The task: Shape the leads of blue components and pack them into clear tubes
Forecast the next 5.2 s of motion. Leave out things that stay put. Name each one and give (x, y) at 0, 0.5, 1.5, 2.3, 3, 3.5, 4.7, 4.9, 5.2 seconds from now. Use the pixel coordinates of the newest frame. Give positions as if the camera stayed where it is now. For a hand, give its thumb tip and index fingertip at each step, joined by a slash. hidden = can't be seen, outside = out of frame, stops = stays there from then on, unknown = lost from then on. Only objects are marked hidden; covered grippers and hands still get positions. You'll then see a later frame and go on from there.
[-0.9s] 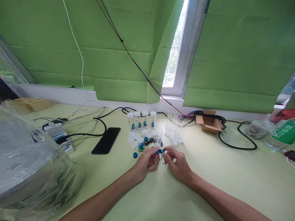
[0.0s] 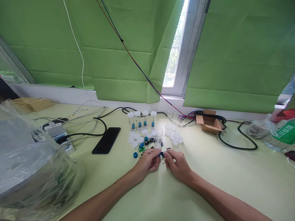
right hand: (165, 152)/(169, 164) (164, 155)/(162, 150) (165, 153)/(168, 164) (163, 155)/(161, 152) (165, 153)/(167, 164) (164, 154)/(161, 153) (165, 152)/(168, 166) (165, 152)/(168, 166) (164, 153)/(162, 155)

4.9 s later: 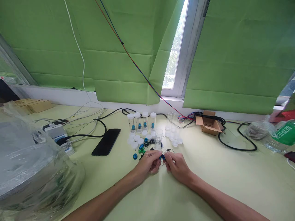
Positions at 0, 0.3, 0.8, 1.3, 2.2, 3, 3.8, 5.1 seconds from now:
right hand: (165, 153)/(168, 168) (164, 154)/(162, 157) (163, 156)/(162, 159) (166, 153)/(169, 166) (163, 157)/(162, 154) (165, 154)/(169, 167) (163, 158)/(161, 156) (165, 155)/(170, 165)

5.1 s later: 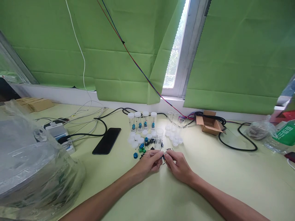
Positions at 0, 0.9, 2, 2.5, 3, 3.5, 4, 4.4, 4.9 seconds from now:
blue component with metal lead: (164, 155) (164, 151) (163, 151) (164, 156) (168, 151) (167, 158) (166, 163) (167, 158) (177, 135)
clear plastic tube: (158, 143) (158, 143) (158, 143) (158, 143) (158, 143) (158, 143) (158, 143) (155, 148) (158, 149)
left hand: (164, 151)/(160, 162) (165, 149)/(161, 157) (163, 152)/(164, 157) (167, 159)/(164, 164) (160, 150)/(160, 153) (160, 146)/(155, 133) (159, 145)/(157, 135) (159, 147)/(159, 139) (161, 151)/(162, 142)
right hand: (165, 154)/(170, 164) (165, 155)/(164, 159) (169, 145)/(166, 152) (166, 146)/(166, 153) (171, 141)/(174, 148) (167, 148)/(172, 156) (166, 154)/(171, 161) (168, 148)/(173, 156) (190, 124)/(191, 131)

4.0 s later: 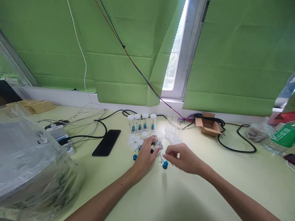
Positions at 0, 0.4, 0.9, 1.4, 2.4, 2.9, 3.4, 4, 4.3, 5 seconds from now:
blue component with metal lead: (165, 165) (166, 160) (176, 137) (171, 142) (166, 150) (164, 152) (163, 152) (161, 151) (160, 151) (157, 154)
clear plastic tube: (157, 145) (155, 149) (157, 151) (158, 153) (159, 155) (160, 155) (160, 155) stops
left hand: (158, 147)/(157, 137) (158, 148)/(159, 140) (160, 153)/(161, 143) (162, 156)/(164, 146) (163, 157)/(164, 147) (163, 158)/(164, 147) (162, 158)/(164, 147) stops
right hand: (165, 156)/(171, 163) (168, 150)/(173, 158) (189, 126)/(189, 133) (182, 129)/(184, 137) (175, 138)/(177, 144) (172, 140)/(176, 146) (171, 140)/(175, 147) (174, 138)/(179, 144) (174, 138)/(179, 145) (170, 142)/(177, 149)

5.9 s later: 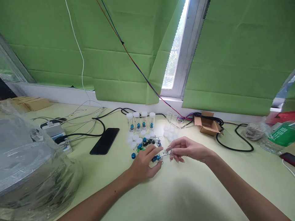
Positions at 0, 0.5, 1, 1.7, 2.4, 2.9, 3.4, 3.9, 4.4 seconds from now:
blue component with metal lead: (156, 158) (155, 159) (155, 159) (154, 160) (150, 150) (152, 148) (152, 148) (152, 149) (151, 151)
clear plastic tube: (158, 157) (158, 158) (158, 158) (157, 159) (149, 149) (150, 147) stops
small L-shaped metal hex key: hidden hidden hidden hidden (160, 158) (160, 158) (160, 158) (161, 157) (165, 148)
left hand: (160, 160)/(165, 150) (160, 160)/(165, 150) (160, 160)/(165, 151) (159, 161)/(164, 152) (156, 147)/(153, 140) (157, 146)/(153, 139) (157, 147)/(154, 140) stops
right hand: (173, 152)/(167, 153) (172, 153)/(171, 156) (173, 153)/(173, 158) (171, 155)/(173, 159) (166, 147)/(168, 151) (162, 160)/(159, 158) (162, 158)/(160, 161) (163, 157)/(161, 161) (169, 142)/(170, 146)

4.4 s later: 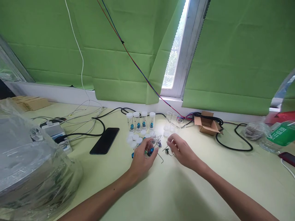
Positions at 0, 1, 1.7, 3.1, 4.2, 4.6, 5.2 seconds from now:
blue component with metal lead: (151, 150) (155, 158) (154, 156) (161, 157) (159, 162) stops
clear plastic tube: (152, 148) (156, 156) (156, 154) (160, 155) (159, 159) stops
left hand: (157, 147)/(155, 142) (161, 157)/(161, 148) (161, 154)/(160, 146) (137, 141)/(136, 142) (133, 145)/(136, 146) (130, 146)/(135, 143) (147, 138)/(149, 136)
right hand: (169, 141)/(170, 145) (171, 139)/(172, 144) (171, 139)/(171, 143) (159, 157)/(159, 150) (154, 167)/(157, 162) (155, 167)/(157, 164) (155, 165)/(158, 162)

